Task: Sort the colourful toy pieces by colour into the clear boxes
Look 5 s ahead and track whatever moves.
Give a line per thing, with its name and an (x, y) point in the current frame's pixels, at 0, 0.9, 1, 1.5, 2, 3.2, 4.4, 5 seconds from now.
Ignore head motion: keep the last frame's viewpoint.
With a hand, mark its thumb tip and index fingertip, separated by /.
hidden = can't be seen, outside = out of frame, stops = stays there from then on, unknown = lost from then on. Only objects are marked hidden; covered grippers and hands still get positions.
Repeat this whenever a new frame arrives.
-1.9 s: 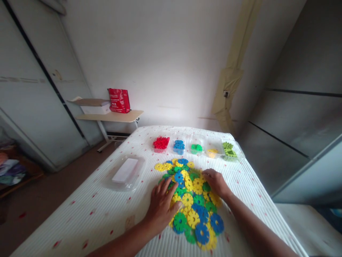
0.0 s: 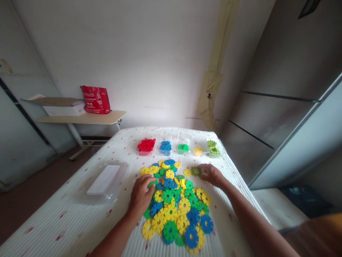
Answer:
right hand: (203, 176)/(198, 169) (224, 142)/(226, 147) (225, 145)/(226, 150) (207, 171)/(206, 173) (207, 177)/(206, 177) (209, 204)/(204, 196) (205, 198)/(202, 193) (203, 192)/(200, 188)

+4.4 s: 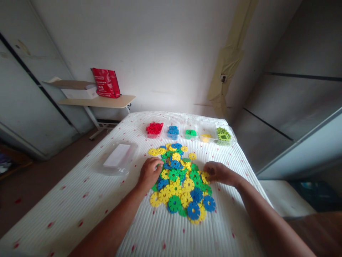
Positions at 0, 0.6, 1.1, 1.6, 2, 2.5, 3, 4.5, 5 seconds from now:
small bunch of yellow toy discs: (205, 177) (207, 173) (194, 156) (193, 156) (187, 148) (186, 148) (191, 151) hidden hidden
right hand: (209, 180)/(207, 175) (208, 174)/(205, 171) (195, 158)/(192, 153) (195, 159)/(194, 155) (190, 150)/(189, 146) (186, 152)/(185, 148) (193, 152)/(192, 151) (212, 160)/(210, 160) (212, 160)/(210, 160)

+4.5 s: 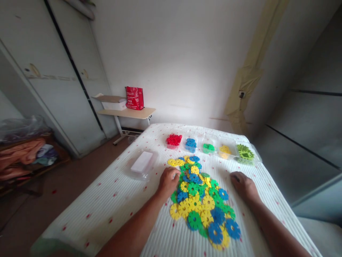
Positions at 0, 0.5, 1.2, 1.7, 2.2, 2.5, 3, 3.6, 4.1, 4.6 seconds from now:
small bunch of blue toy discs: (194, 178) (194, 178) (193, 175) (187, 177) (186, 179) (184, 177) (176, 170) (195, 176) (198, 177) (198, 177)
left hand: (176, 175)/(181, 175) (175, 174)/(179, 174) (191, 174)/(189, 174) (186, 177)/(188, 174) (187, 182)/(186, 178) (183, 179)/(183, 175) (175, 165)/(176, 164) (194, 178)/(195, 172) (199, 183)/(199, 173) (196, 183)/(201, 173)

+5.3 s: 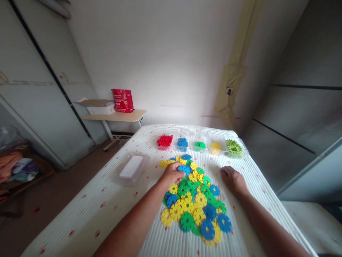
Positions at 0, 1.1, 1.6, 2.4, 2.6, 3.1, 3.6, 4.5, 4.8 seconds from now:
left hand: (185, 173)/(185, 168) (163, 175)/(167, 172) stops
right hand: (224, 173)/(221, 173) (224, 173)/(220, 173) (223, 172)/(220, 173) (200, 170)/(201, 170) (200, 171)/(201, 170) (200, 171)/(200, 169) (201, 168)/(205, 166) (211, 183)/(206, 178) (211, 184)/(206, 178)

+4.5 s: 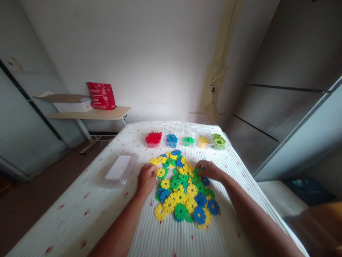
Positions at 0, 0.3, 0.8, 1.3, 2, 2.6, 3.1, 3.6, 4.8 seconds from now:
small bunch of green toy discs: (197, 172) (197, 172) (197, 173) (202, 172) (202, 181) (190, 140) hidden hidden hidden
right hand: (200, 174)/(196, 170) (201, 175)/(196, 170) (200, 178)/(196, 172) (203, 177)/(202, 173) (204, 188)/(202, 180) (193, 145)/(193, 142) (198, 169)/(194, 165) (198, 170)/(193, 168) (193, 169)/(188, 163)

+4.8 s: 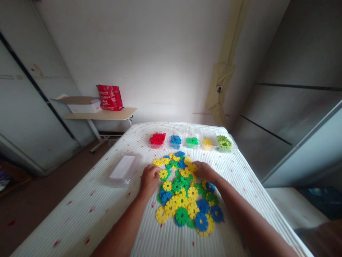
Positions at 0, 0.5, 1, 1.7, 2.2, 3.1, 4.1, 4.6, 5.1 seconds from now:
small bunch of yellow toy discs: (193, 168) (192, 168) (193, 170) (207, 143) hidden hidden hidden hidden hidden
small bunch of blue toy discs: (166, 196) (166, 196) (166, 196) (166, 196) (166, 196) (167, 195) (161, 183) (161, 170) (176, 140)
left hand: (155, 173)/(161, 173) (156, 173)/(161, 173) (156, 173)/(161, 173) (156, 173)/(161, 173) (159, 176)/(161, 177) (164, 202)/(162, 193) (161, 183)/(157, 182) (161, 167)/(157, 166) (169, 146)/(169, 143)
right hand: (196, 172)/(191, 165) (195, 173)/(190, 165) (197, 174)/(196, 171) (213, 157)/(210, 154) (216, 170)/(213, 171) stops

